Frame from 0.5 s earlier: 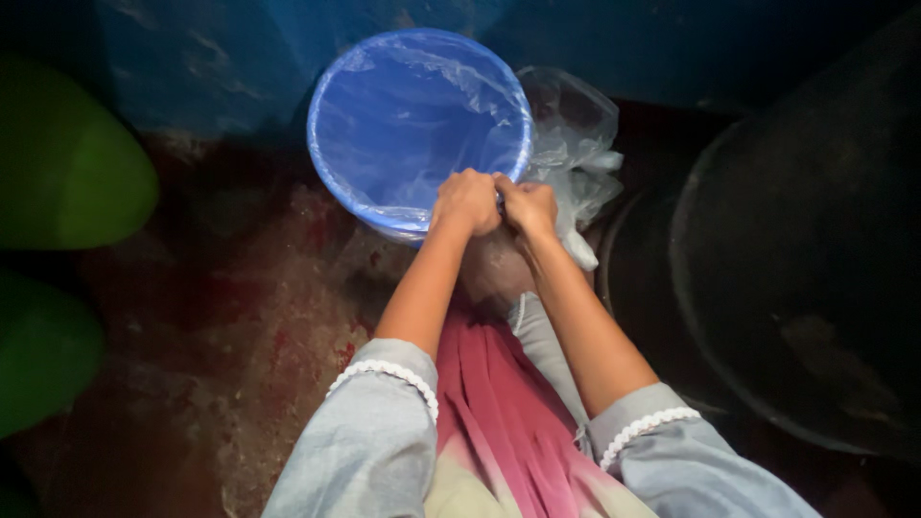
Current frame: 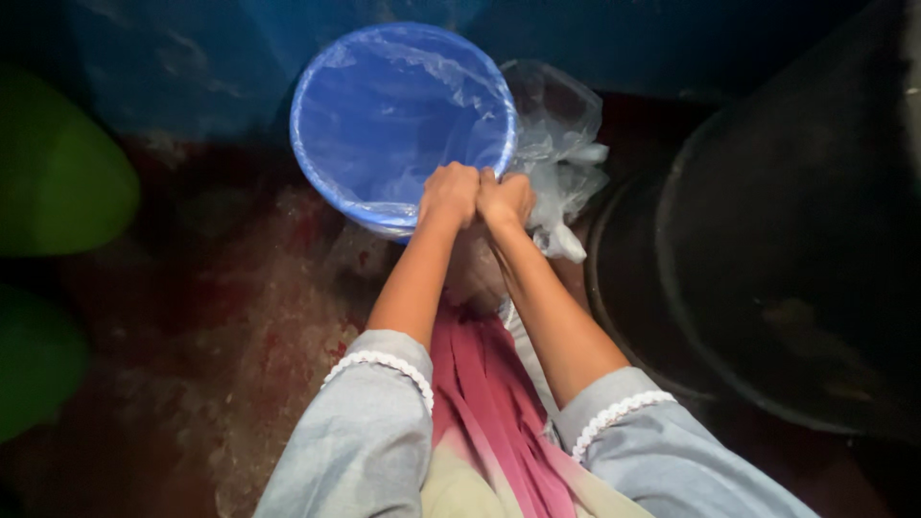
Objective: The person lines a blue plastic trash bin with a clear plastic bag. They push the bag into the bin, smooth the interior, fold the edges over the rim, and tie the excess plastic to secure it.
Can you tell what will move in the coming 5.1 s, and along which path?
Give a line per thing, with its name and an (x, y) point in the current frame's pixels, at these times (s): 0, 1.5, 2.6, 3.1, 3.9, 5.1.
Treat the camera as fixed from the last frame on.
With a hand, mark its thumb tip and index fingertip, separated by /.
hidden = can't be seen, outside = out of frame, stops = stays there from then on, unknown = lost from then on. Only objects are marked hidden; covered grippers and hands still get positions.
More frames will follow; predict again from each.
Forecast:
blue plastic trash bin: (404, 131) (389, 151) stops
clear plastic bin liner: (407, 135) (398, 154) (387, 167) (387, 170) (401, 245) (415, 277)
left hand: (464, 198)/(466, 189) (425, 241)/(422, 228) (306, 188)/(295, 191) (297, 149)/(277, 167) (386, 257)/(396, 231) (392, 267)/(387, 249)
right hand: (485, 168)/(496, 191) (484, 165)/(497, 165) (478, 159)/(484, 150) (462, 124)/(474, 123) (413, 179)/(395, 176) (417, 253)/(422, 252)

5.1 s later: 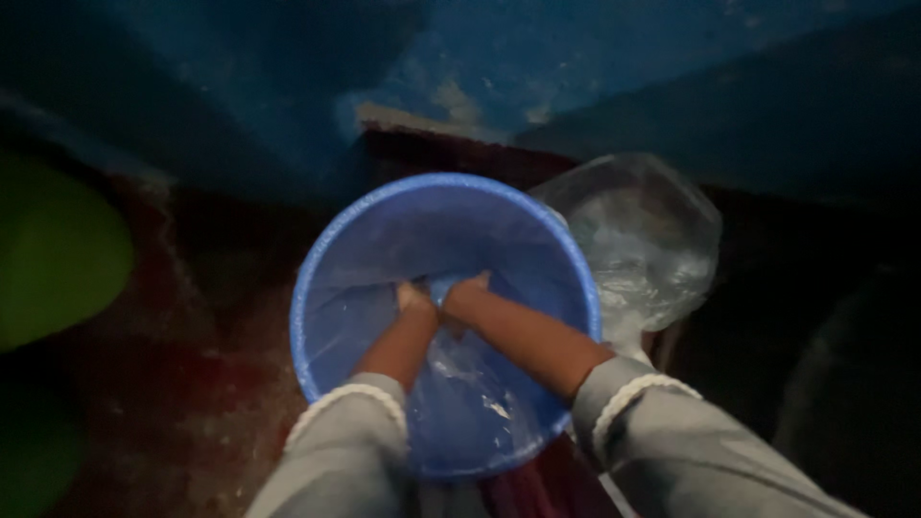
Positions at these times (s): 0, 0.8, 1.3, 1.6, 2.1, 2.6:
blue plastic trash bin: (445, 325) (445, 325) (445, 325) (466, 331) (470, 315) (470, 315)
clear plastic bin liner: (446, 331) (456, 315) (451, 295) (462, 321) (467, 312) (468, 309)
left hand: (424, 330)/(420, 303) (389, 323)/(346, 258) (468, 357)/(434, 322) (459, 384)/(409, 358) (357, 303)/(294, 271) (374, 327)/(297, 299)
right hand: (452, 304)/(457, 298) (563, 306)/(575, 253) (508, 369)/(511, 349) (532, 358)/(536, 332) (570, 308)/(632, 247) (582, 288)/(620, 232)

